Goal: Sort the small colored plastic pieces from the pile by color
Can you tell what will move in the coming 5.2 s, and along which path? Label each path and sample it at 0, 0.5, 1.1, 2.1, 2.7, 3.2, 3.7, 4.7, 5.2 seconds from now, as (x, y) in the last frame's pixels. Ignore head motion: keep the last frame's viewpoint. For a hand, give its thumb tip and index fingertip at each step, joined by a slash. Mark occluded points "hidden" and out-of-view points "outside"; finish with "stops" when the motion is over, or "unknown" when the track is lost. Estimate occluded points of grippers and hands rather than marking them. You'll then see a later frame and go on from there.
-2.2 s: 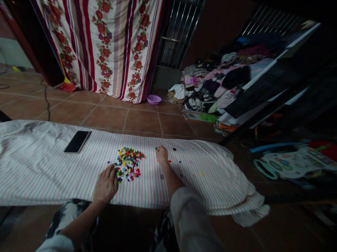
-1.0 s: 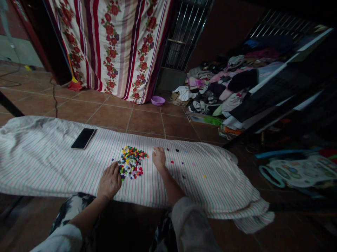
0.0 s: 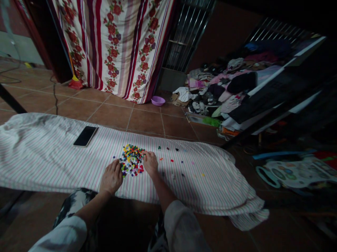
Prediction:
pale yellow plastic piece: hidden hidden hidden hidden (148, 156) (165, 160) (185, 165) (196, 177) (193, 177)

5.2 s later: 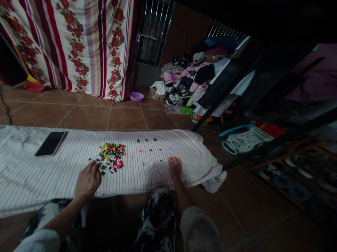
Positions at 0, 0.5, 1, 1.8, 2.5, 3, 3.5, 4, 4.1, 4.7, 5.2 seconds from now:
left hand: (98, 171)/(99, 164) (98, 171)/(99, 164) (98, 170)/(99, 164) (98, 170)/(99, 162) (101, 170)/(100, 164) (107, 173)/(102, 162) (104, 170)/(102, 161) (104, 170)/(102, 162) unknown
right hand: (170, 160)/(168, 159) (171, 160)/(171, 156) (174, 159)/(173, 156) (124, 165)/(122, 159) (123, 163)/(118, 160) (121, 163)/(117, 159) (120, 162)/(117, 159) (118, 162)/(116, 160) (118, 163)/(116, 160) (115, 163)/(114, 161) (115, 163)/(114, 161)

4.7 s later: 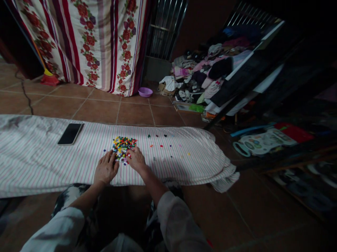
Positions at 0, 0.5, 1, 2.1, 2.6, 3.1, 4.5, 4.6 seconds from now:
red plastic piece: hidden hidden (129, 155) (141, 147) (162, 146) stops
right hand: (127, 156)/(126, 154) (127, 156)/(126, 154) (129, 156)/(128, 154) (142, 148)/(140, 146) (163, 147)/(161, 146) (164, 148)/(162, 147) (141, 155)/(138, 153) (137, 158)/(133, 156)

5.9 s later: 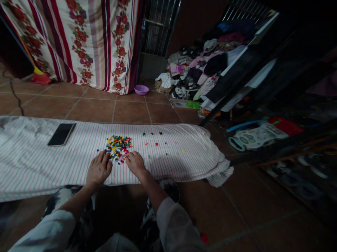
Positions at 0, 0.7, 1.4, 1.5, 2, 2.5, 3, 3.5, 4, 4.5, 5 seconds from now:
purple plastic piece: hidden (145, 149) (167, 145) stops
left hand: (110, 162)/(110, 154) (110, 162)/(109, 154) (110, 162)/(109, 154) (110, 162)/(109, 154) (110, 162)/(109, 154) (110, 162)/(109, 154) (110, 161)/(109, 154) (110, 161)/(109, 153) (110, 161)/(110, 153) (115, 165)/(112, 153) (122, 161)/(116, 150)
right hand: (127, 158)/(126, 157) (146, 152)/(144, 150) (168, 146)/(167, 146) (168, 146)/(167, 146) (168, 146)/(166, 143) (166, 145)/(164, 142) (155, 144)/(152, 142) (125, 163)/(122, 161) (124, 161)/(122, 160) (126, 159)/(123, 159) (129, 157)/(126, 157)

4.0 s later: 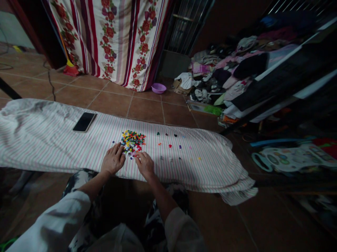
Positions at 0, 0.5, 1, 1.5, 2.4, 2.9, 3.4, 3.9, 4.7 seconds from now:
pile of colored plastic pieces: (132, 143) (132, 143) (132, 143) (132, 143) (132, 143) (132, 143) (130, 140) (126, 139) (129, 141)
red plastic piece: hidden (137, 154) (140, 154) (159, 148) (172, 148) stops
left hand: (124, 155)/(124, 147) (128, 159)/(126, 147) (134, 157)/(130, 145) (130, 154)/(129, 145) (130, 155)/(127, 146) (130, 154)/(127, 146) stops
right hand: (137, 157)/(135, 156) (138, 156)/(136, 155) (141, 155)/(139, 154) (158, 150)/(156, 148) (172, 148)/(171, 146) (145, 146)/(144, 141) (132, 137)/(134, 131) (126, 146)/(124, 139) (131, 160)/(135, 147)

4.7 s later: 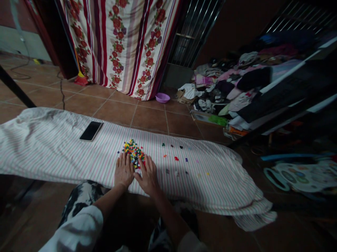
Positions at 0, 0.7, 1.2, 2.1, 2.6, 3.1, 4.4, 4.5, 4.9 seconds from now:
left hand: (132, 165)/(130, 156) (131, 164)/(129, 155) (133, 165)/(132, 155) (129, 157)/(129, 148) (129, 165)/(130, 155) (140, 164)/(141, 154) (127, 164)/(126, 155) stops
right hand: (135, 172)/(139, 159) (135, 158)/(137, 149) (137, 166)/(137, 157) (138, 165)/(138, 155) (139, 165)/(140, 155) (143, 162)/(143, 154) (143, 163)/(142, 163) (143, 164)/(141, 163) (145, 161)/(142, 161)

